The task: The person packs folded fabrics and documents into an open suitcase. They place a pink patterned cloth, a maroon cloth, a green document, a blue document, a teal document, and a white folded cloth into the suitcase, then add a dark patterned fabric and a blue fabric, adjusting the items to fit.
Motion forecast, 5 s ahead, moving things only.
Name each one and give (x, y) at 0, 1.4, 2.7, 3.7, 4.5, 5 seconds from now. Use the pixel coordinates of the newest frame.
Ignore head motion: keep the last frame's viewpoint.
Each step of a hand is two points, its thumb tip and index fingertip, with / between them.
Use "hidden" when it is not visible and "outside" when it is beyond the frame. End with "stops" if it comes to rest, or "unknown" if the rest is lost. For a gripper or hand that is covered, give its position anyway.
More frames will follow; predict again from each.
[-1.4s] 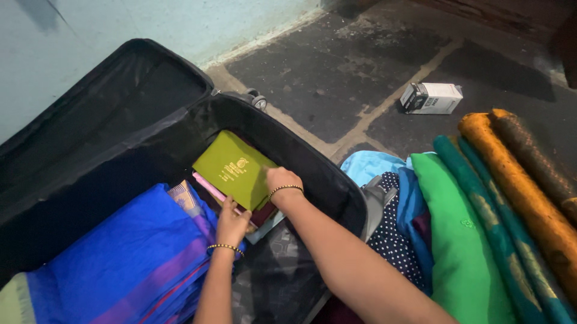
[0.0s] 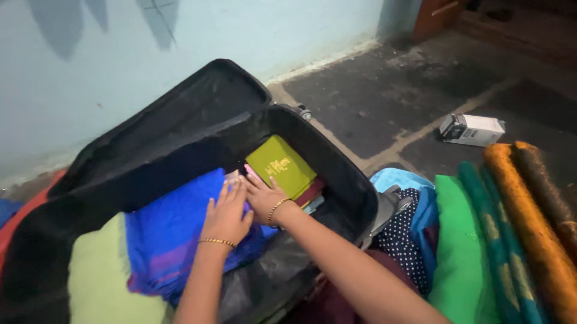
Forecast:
royal blue pouch with gold print: hidden outside outside outside (270, 149) (276, 169)
left hand: (251, 214)/(241, 181) outside outside outside (274, 166)/(245, 152) (288, 198)/(263, 176)
right hand: (251, 215)/(238, 183) outside outside (113, 293)/(105, 261) (289, 145)/(294, 126) (301, 177)/(288, 155)

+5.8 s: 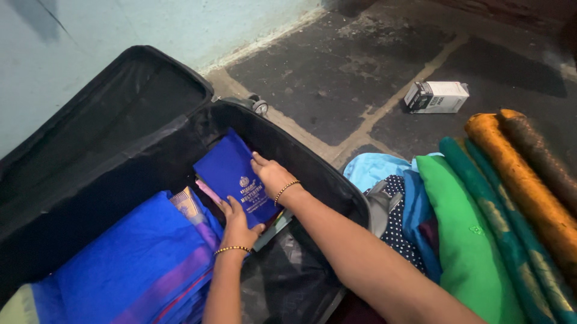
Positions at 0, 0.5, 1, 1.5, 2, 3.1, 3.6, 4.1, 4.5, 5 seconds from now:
royal blue pouch with gold print: (239, 178) (238, 178) (236, 174) (235, 175) (241, 171) (233, 171) (236, 171) (238, 171) (251, 168) (251, 168)
left hand: (265, 227)/(228, 196) (273, 228)/(233, 197) (267, 232)/(240, 195) (263, 222)/(236, 195) (266, 225)/(235, 193) (262, 232)/(234, 197) (266, 231)/(235, 197) (263, 231)/(234, 198) (230, 233)/(194, 195) outside
right hand: (271, 181)/(252, 159) (264, 182)/(252, 159) (282, 219)/(251, 170) (278, 214)/(250, 167) (269, 224)/(242, 179) (258, 204)/(239, 186) (263, 219)/(234, 189) (266, 229)/(234, 191) (227, 236)/(197, 188) outside

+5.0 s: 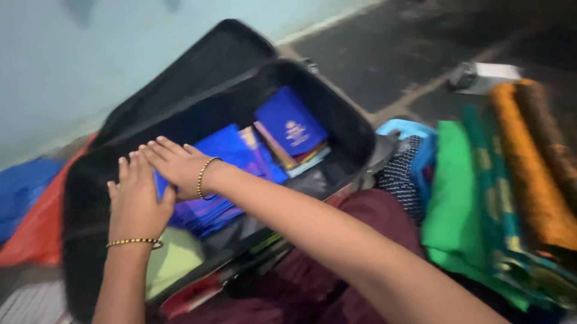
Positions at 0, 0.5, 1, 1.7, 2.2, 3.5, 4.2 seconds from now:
teal pouch with gold print: hidden outside outside outside outside (243, 111) (281, 123)
left hand: (175, 188)/(139, 149) outside outside outside outside (259, 145)/(224, 117) (287, 153)/(265, 132)
right hand: (172, 196)/(141, 149) outside/(7, 303) outside outside outside (272, 115)/(261, 88) (295, 128)/(288, 118)

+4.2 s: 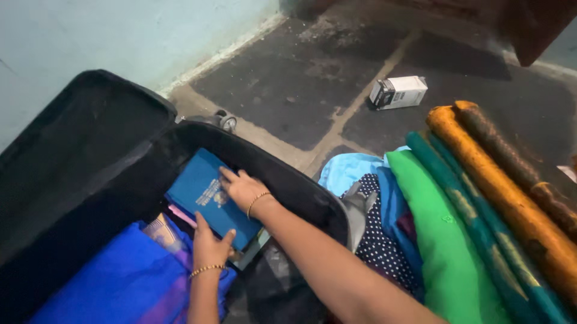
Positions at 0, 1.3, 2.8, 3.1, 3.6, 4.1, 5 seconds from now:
teal pouch with gold print: (215, 196) (214, 199) (223, 205) (229, 190) stops
left hand: (234, 232)/(196, 211) (240, 257)/(209, 221) (231, 257)/(201, 232) (203, 278)/(182, 250) outside outside unknown
right hand: (234, 195)/(222, 183) (220, 228)/(216, 186) (265, 260)/(234, 218) (207, 278)/(191, 262) outside outside outside

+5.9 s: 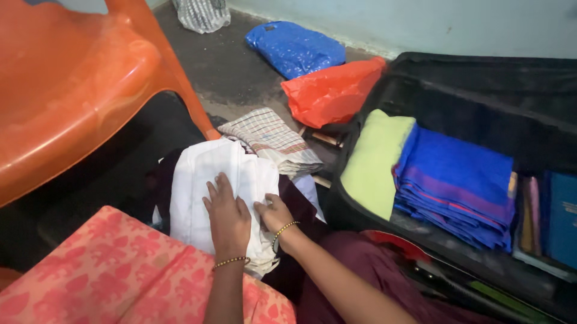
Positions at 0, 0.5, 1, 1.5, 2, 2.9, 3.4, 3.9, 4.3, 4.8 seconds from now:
folded white checked cloth: (221, 198) (223, 199) (229, 186) (368, 133) (540, 191) outside outside (550, 189) (540, 209) outside
left hand: (240, 201)/(221, 175) (254, 208)/(241, 181) (266, 202)/(254, 165) (284, 149)/(306, 150) (530, 167)/(508, 152) outside outside/(570, 182) (530, 158)/(514, 149) (527, 179)/(521, 168) outside/(563, 135)
right hand: (255, 204)/(265, 197) (242, 191)/(258, 197) (259, 175)/(252, 167) (435, 111)/(398, 101) outside outside outside outside (558, 256)/(546, 227) outside

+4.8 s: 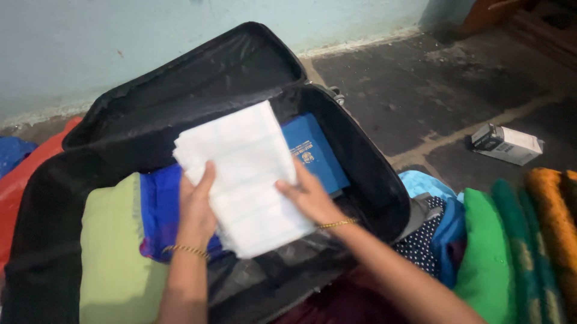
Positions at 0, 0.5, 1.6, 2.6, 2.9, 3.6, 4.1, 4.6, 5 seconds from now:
folded white checked cloth: (246, 178) (294, 151) (303, 146) (299, 147) (300, 146) (299, 149) (297, 153) (300, 153) (308, 156)
left hand: (213, 163)/(204, 148) (296, 177)/(272, 157) (309, 202)/(291, 162) (317, 193)/(292, 159) (311, 190)/(292, 161) (310, 192)/(291, 161) (300, 183)/(292, 162) (304, 185)/(290, 164) (291, 184)/(283, 161)
right hand: (277, 184)/(283, 152) (322, 153)/(321, 129) (313, 181)/(298, 144) (283, 155)/(295, 129) (286, 136)/(295, 118) (287, 164)/(297, 136) (315, 210)/(304, 152) (312, 210)/(305, 154) (291, 204)/(285, 162)

